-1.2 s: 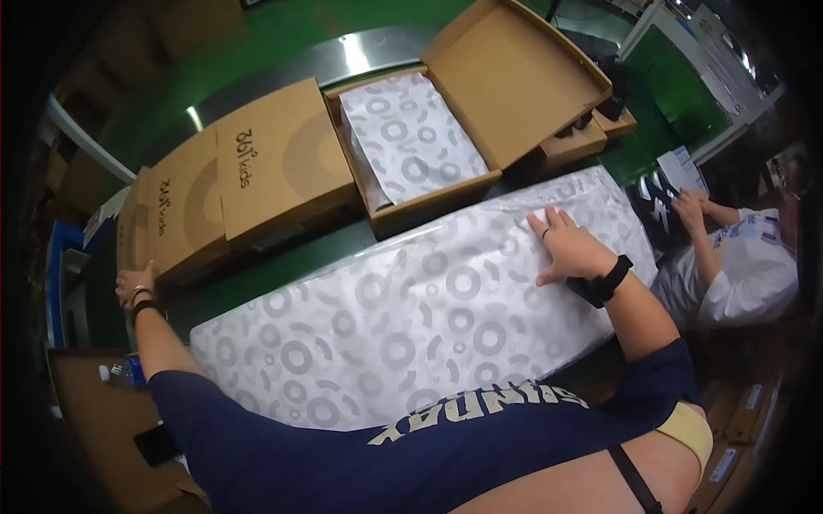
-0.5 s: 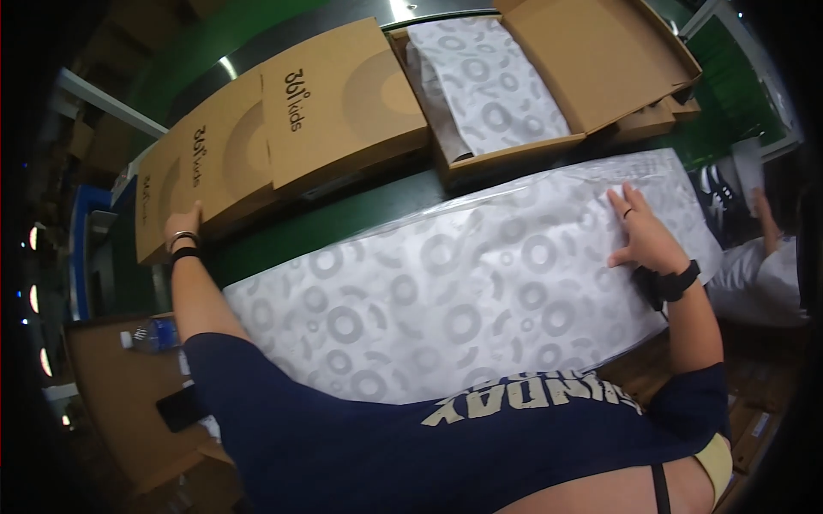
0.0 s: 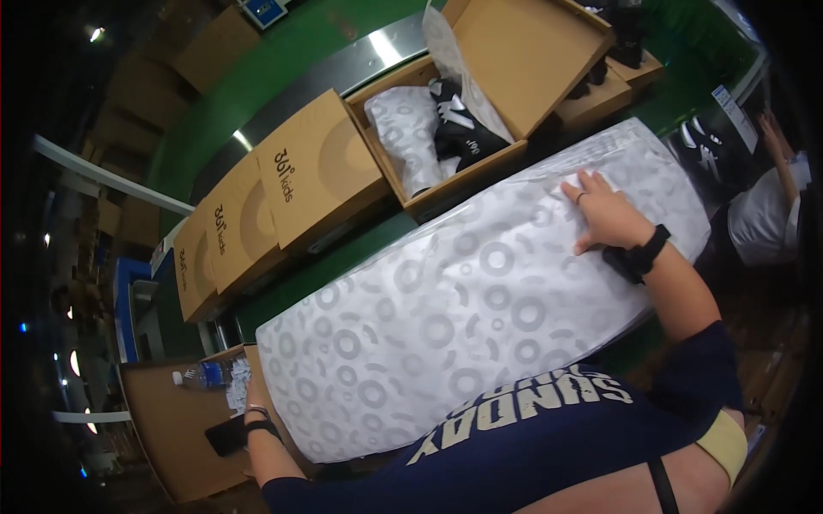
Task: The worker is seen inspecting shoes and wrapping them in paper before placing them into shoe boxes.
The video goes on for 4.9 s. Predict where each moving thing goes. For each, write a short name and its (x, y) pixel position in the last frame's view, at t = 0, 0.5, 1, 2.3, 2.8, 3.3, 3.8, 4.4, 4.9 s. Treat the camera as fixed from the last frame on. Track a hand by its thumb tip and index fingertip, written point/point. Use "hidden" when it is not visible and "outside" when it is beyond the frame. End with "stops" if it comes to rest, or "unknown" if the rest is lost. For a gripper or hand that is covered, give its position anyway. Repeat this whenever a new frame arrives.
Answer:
brown cardboard shoe box: (435, 139) (435, 139) (431, 131) (384, 117) stops
black and white sneaker: hidden (566, 70) (566, 70) (609, 99) (479, 314) (470, 306) (471, 302) (471, 302) hidden
patterned white wrapping paper sheet: (469, 296) (469, 296) (469, 296) (469, 296) (469, 296) (410, 310) (412, 307) (389, 334) (522, 255)
left hand: (240, 378)/(243, 379) (200, 381)/(204, 386) (361, 157)/(352, 171) (508, 186)/(477, 118) (358, 383)/(326, 363) (329, 414)/(298, 421) (307, 412)/(284, 410) (332, 394)/(302, 342) (538, 300)/(537, 241)
right hand: (582, 251)/(565, 183) (566, 248)/(558, 187) (526, 148)/(519, 109) (596, 68)/(586, 42) (448, 224)/(445, 201) (453, 235)/(452, 214) (506, 230)/(495, 204) (453, 285)/(414, 197) (590, 168)/(579, 145)

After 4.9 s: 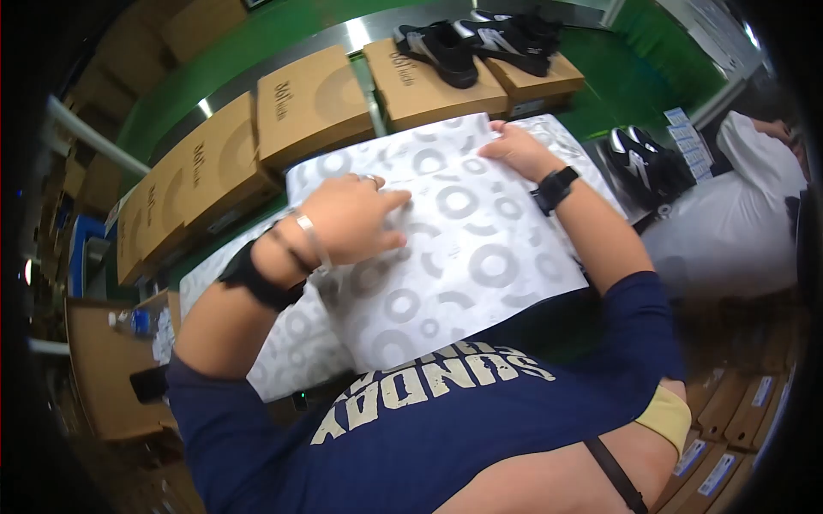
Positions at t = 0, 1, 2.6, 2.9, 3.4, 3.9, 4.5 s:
brown cardboard shoe box: (435, 87) (435, 87) (435, 87) (435, 87) (407, 73) stops
black and white sneaker: (437, 53) (480, 134) hidden hidden hidden hidden hidden
patterned white wrapping paper sheet: (437, 238) (436, 268) (443, 213) (424, 238) (423, 217) (432, 227) (424, 230)
left hand: (396, 244)/(405, 198) (468, 208)/(471, 186) (343, 160)/(321, 135) (325, 206)/(299, 162) (339, 206)/(341, 192) (334, 203)/(339, 193) (339, 196)/(343, 189)
right hand: (483, 149)/(480, 131) (505, 96)/(498, 100) (444, 378)/(447, 359) (449, 104)/(454, 91) (409, 94)/(417, 49) (486, 101)/(494, 95) (438, 121)/(428, 112)

